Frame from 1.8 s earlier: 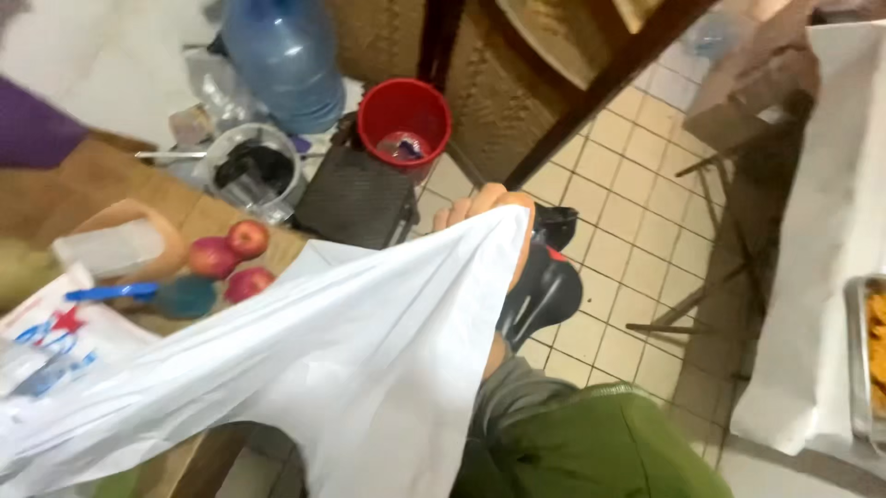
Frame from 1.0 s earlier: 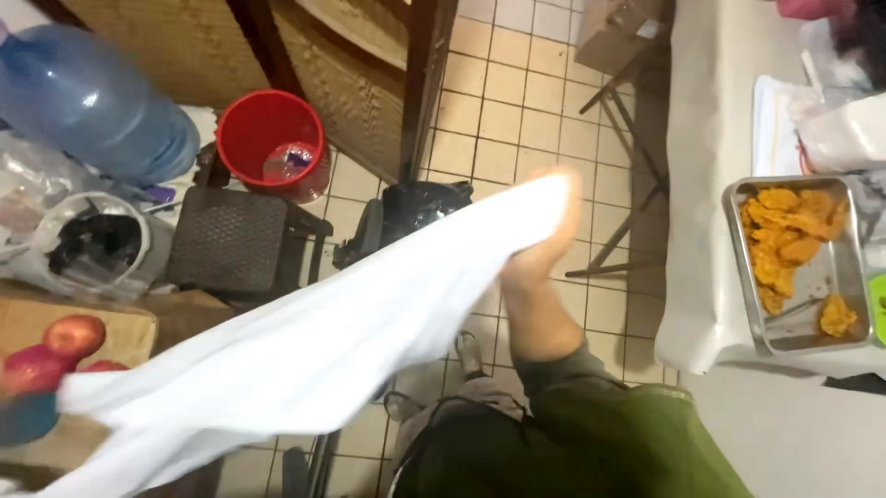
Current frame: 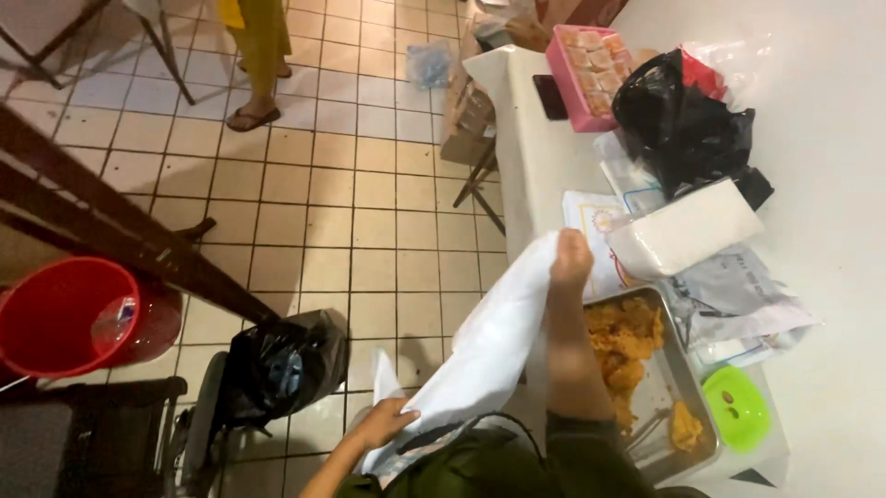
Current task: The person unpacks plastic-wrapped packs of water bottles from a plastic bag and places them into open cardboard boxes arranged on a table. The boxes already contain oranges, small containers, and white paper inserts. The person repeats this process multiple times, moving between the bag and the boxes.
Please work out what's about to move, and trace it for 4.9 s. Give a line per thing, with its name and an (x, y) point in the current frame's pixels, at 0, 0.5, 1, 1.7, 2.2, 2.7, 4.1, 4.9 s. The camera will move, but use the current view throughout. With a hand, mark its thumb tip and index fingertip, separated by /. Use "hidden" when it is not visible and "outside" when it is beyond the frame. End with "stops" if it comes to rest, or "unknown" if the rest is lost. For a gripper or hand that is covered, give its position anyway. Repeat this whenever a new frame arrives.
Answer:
white plastic bag: (485, 346) (374, 146) (389, 40) outside outside outside outside outside
left hand: (417, 415)/(412, 408) (368, 142)/(382, 141) outside outside outside outside outside outside
right hand: (554, 234)/(547, 243) (478, 164)/(478, 161) (480, 100)/(465, 108) outside outside outside (506, 16)/(511, 17) outside

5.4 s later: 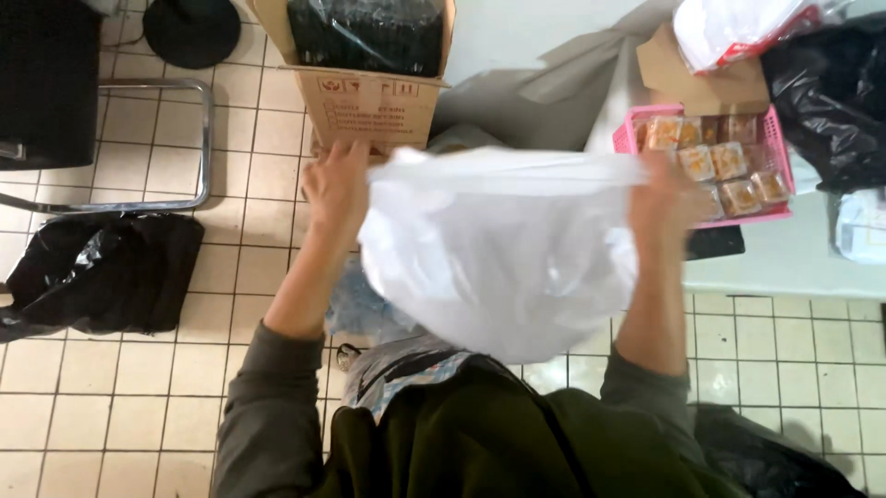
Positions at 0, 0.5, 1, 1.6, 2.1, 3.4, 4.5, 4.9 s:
white plastic bag: (501, 252) (490, 169) (454, 193) (464, 189) (464, 189) (464, 189) (464, 189) hidden
clear plastic-wrapped bottle pack: (363, 304) (363, 304) (363, 304) (363, 304) (363, 304) (361, 297) (316, 280) hidden
small blue-capped water bottle: hidden hidden hidden hidden hidden hidden (333, 260) (222, 392)
small blue-capped water bottle: hidden hidden hidden hidden hidden hidden (347, 317) (216, 379)
small blue-capped water bottle: hidden hidden hidden hidden hidden hidden (342, 319) (221, 399)
left hand: (352, 163)/(359, 153) (383, 183)/(381, 159) (349, 203)/(337, 180) (342, 326)/(324, 311) (266, 374)/(257, 370) (369, 292)/(368, 290) (348, 333)/(343, 328) (212, 412)/(224, 384)
right hand: (655, 188)/(643, 165) (568, 269)/(566, 263) (525, 245)/(531, 230) (470, 272)/(489, 228) (351, 302)/(350, 294) (379, 286)/(387, 277) (329, 276)/(332, 261) (236, 387)/(205, 381)

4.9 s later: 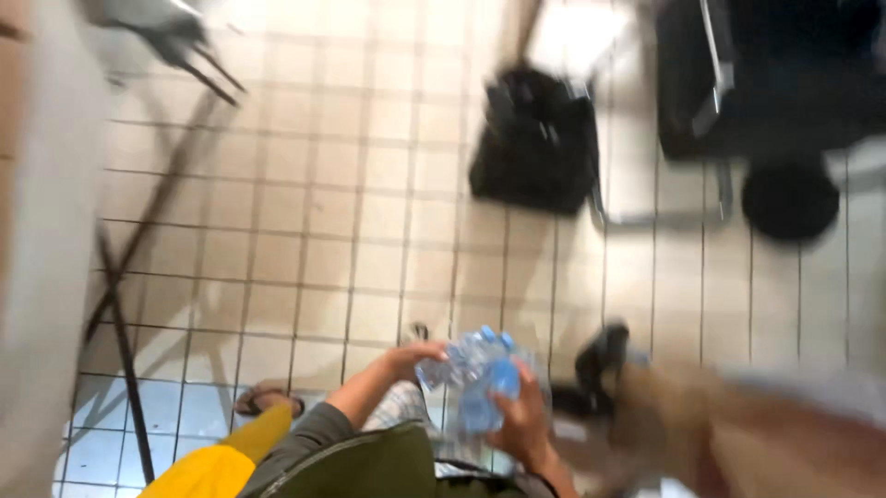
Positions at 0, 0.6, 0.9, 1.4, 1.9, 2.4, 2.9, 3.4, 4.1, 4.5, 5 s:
small blue-capped water bottle: (480, 404) (324, 255) (270, 183) outside outside outside outside outside outside stops
small blue-capped water bottle: (501, 376) (352, 214) (244, 114) (193, 136) outside (71, 119) (24, 186) outside outside outside outside
small blue-capped water bottle: (478, 353) (314, 185) (216, 97) (141, 123) outside (21, 153) outside outside outside outside outside
small blue-capped water bottle: (454, 360) (277, 195) (188, 131) (131, 165) outside (48, 186) (1, 261) outside outside outside outside
left hand: (443, 358)/(466, 354) (250, 199)/(305, 187) (174, 146)/(222, 115) (142, 140)/(152, 137) outside (45, 147)/(67, 168) (47, 257)/(48, 223) outside outside outside outside
right hand: (485, 418)/(495, 386) (356, 269)/(345, 265) (284, 178)/(251, 176) (0, 5)/outside outside outside outside outside outside outside outside

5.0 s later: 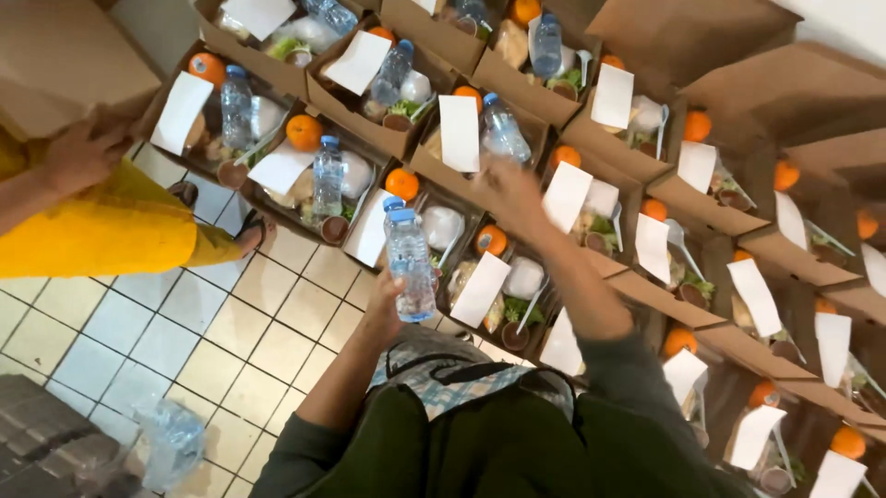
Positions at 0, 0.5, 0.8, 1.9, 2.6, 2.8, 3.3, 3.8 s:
small blue-capped water bottle: (413, 260) (439, 309) (451, 239) (425, 223) hidden hidden hidden hidden
small blue-capped water bottle: (408, 270) (408, 295) (388, 292) (527, 273) hidden hidden hidden hidden
left hand: (399, 282)/(422, 253) (435, 331)/(430, 303) (405, 336)/(407, 299) (516, 388)/(518, 344) (298, 489)/(275, 462) outside outside outside
right hand: (477, 187)/(476, 163) (440, 313)/(440, 280) (441, 245)/(462, 214) (522, 286)/(543, 247) (325, 366)/(308, 348) outside outside outside

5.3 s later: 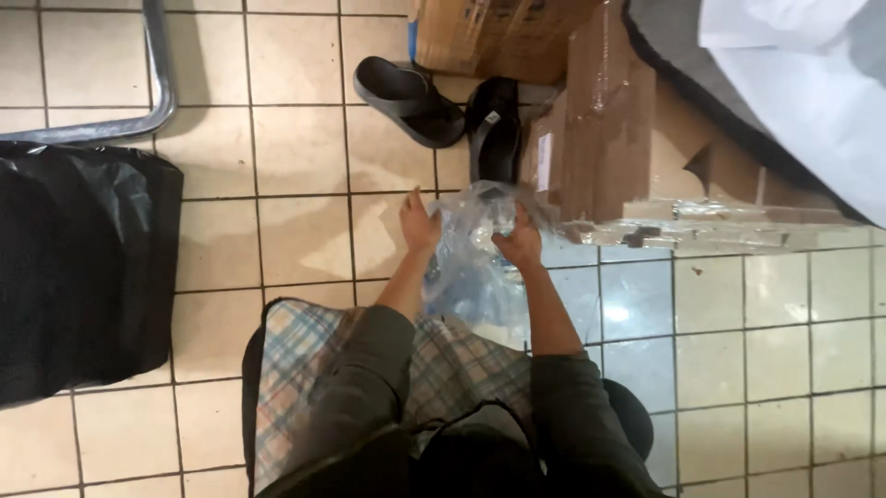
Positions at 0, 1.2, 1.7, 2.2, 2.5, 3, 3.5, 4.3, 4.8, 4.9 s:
clear plastic-wrapped bottle pack: (478, 256) (455, 271) (424, 286) (440, 274) (448, 274) (455, 271) (411, 313) (464, 292) (484, 296) (496, 305)
small blue-capped water bottle: hidden (371, 195) (392, 187) (343, 183) (337, 181) (328, 171) (323, 186) (321, 183) (326, 215) (314, 228)
small blue-capped water bottle: hidden hidden (435, 169) (377, 170) (371, 167) (363, 159) (362, 171) (375, 171) (387, 207) (378, 224)
small blue-capped water bottle: hidden hidden hidden hidden hidden (458, 246) (420, 191) (408, 199) (421, 233) (419, 250)
left hand: (445, 209)/(424, 189) (374, 182)/(375, 176) (380, 169)/(405, 168) (317, 160)/(368, 150) (305, 159)/(367, 141) (296, 154)/(356, 141) (283, 165)/(350, 146) (282, 173)/(351, 162) (289, 194)/(364, 191) (274, 203)/(353, 203)
right hand: (493, 234)/(517, 198) (475, 264)/(493, 245) (452, 210)/(456, 189) (453, 228)/(443, 206) (454, 233)/(451, 216) (469, 244)/(480, 229) (432, 212)/(445, 184) (466, 291)/(464, 258) (449, 290)/(451, 273) (461, 313)/(469, 298)

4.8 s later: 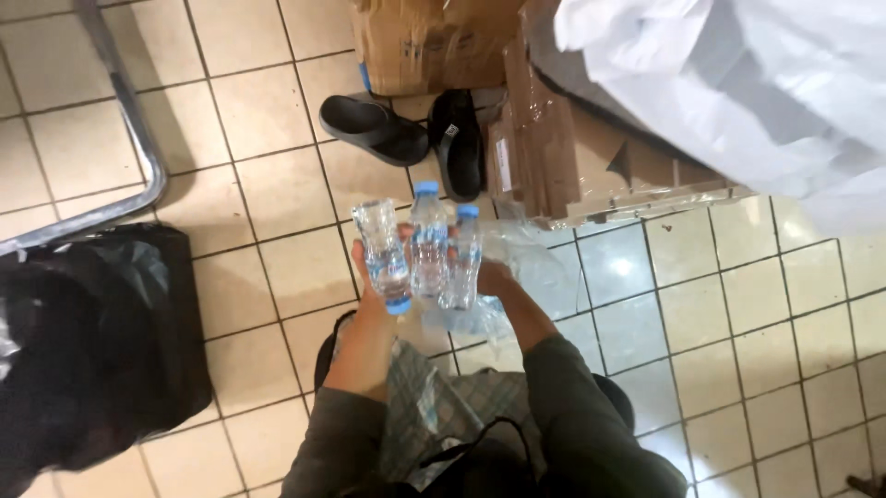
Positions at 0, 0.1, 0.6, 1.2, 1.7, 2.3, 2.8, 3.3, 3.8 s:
clear plastic-wrapped bottle pack: (505, 284) (517, 289) (775, 334) hidden hidden hidden hidden hidden hidden
small blue-capped water bottle: (383, 256) (380, 269) (505, 340) hidden hidden hidden hidden hidden hidden
small blue-capped water bottle: (429, 239) (427, 256) (633, 306) hidden hidden hidden hidden hidden hidden
small blue-capped water bottle: (462, 257) (465, 273) (738, 375) hidden hidden hidden hidden outside outside
small blue-capped water bottle: hidden (482, 301) (770, 422) hidden outside hidden hidden outside hidden
left hand: (351, 245)/(409, 231) (344, 256)/(405, 244) (424, 289)/(595, 272) unknown
right hand: (474, 284)/(472, 269) (488, 303)/(492, 287) outside/(696, 401) unknown

